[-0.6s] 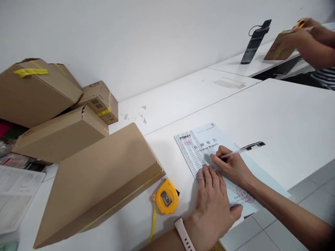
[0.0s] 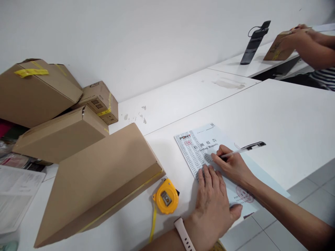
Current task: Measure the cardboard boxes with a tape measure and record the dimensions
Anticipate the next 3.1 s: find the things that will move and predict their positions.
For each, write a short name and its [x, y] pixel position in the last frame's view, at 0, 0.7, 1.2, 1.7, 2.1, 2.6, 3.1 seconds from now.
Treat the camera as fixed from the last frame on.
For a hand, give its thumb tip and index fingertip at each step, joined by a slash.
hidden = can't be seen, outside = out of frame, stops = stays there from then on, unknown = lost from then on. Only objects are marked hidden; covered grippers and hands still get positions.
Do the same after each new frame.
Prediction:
black and white pen: [241, 151] [241, 150] [242, 149] [241, 150] [242, 150] [212, 174] [212, 174]
yellow tape measure: [166, 197] [166, 197] [166, 197] [166, 197] [166, 197] [166, 197] [169, 228]
left hand: [243, 202]/[218, 171] [242, 202]/[217, 170] [243, 202]/[218, 170] [243, 203]/[218, 170] [243, 202]/[217, 170] [196, 199]/[192, 187] [173, 234]/[160, 192]
right hand: [211, 154]/[221, 161] [212, 154]/[221, 161] [213, 154]/[222, 160] [213, 154]/[222, 159] [213, 153]/[223, 159] [219, 154]/[206, 146] [198, 174]/[187, 179]

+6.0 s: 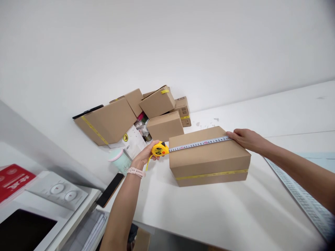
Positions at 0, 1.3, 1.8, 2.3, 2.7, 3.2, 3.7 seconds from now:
yellow tape measure: [160, 150] [257, 202] [254, 205] [178, 205] [192, 199] [216, 213] [241, 227]
cardboard box with yellow tape stripe: [208, 157] [208, 157] [208, 157] [211, 158] [223, 153] [217, 151] [217, 151]
left hand: [164, 144]/[165, 145] [238, 181]/[252, 186] [244, 192]/[249, 190] [178, 202]/[172, 186] [202, 200]/[187, 171] unknown
right hand: [224, 133]/[236, 141] [199, 129]/[208, 133] [204, 122]/[209, 129] [254, 150]/[240, 144] [239, 127]/[238, 130] [234, 125]/[217, 122] [235, 128]/[217, 127]

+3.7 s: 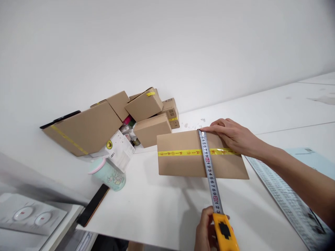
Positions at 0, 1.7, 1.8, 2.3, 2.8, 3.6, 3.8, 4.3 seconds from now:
black and white pen: [311, 211] [311, 211] [311, 211] outside outside outside outside outside
yellow tape measure: [226, 234] outside outside [212, 214] [204, 212] stops
left hand: outside/[224, 216] outside/[225, 224] outside/[217, 211] [225, 216]/[222, 195] outside/[330, 209] outside/[331, 206] outside/[331, 206] outside/[331, 205]
right hand: [216, 132]/[200, 132] [306, 220]/[300, 222] [302, 187]/[317, 200] outside/[331, 169] [314, 174]/[318, 188] [307, 181]/[328, 195] stops

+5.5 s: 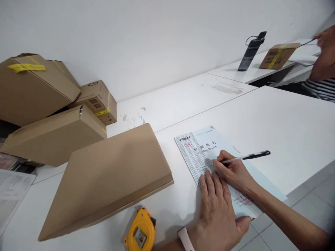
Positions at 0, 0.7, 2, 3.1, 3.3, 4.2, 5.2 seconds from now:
black and white pen: [243, 158] [244, 157] [245, 156] [210, 174] stops
yellow tape measure: [141, 232] [141, 232] [141, 232] [141, 232] [144, 230] outside [22, 196]
left hand: [252, 214]/[223, 176] [251, 213]/[222, 176] [252, 213]/[222, 177] [176, 230]/[173, 212] [152, 233]/[140, 211] outside/[6, 246] [20, 185]/[45, 175]
right hand: [213, 160]/[221, 167] [214, 159]/[222, 166] [214, 159]/[223, 165] [233, 154]/[222, 144] [224, 205]/[213, 201] [186, 182]/[186, 167] [146, 143]/[150, 145]

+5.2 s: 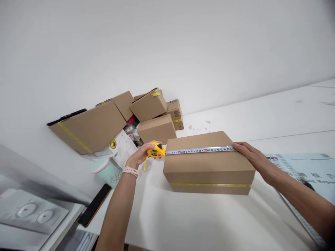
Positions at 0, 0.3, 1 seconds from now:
yellow tape measure: [156, 150] [156, 151] [229, 218]
left hand: [158, 144]/[162, 144] [158, 145]/[162, 145] [220, 208]/[228, 202]
right hand: [231, 142]/[229, 147] [232, 144]/[236, 154] [195, 133]/[201, 138]

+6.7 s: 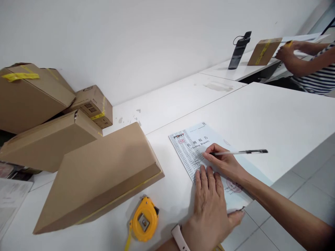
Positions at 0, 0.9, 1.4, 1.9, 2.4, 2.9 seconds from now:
black and white pen: [237, 153] [229, 150] [228, 150] [229, 148] stops
right hand: [203, 152]/[206, 156] [202, 155]/[211, 161] stops

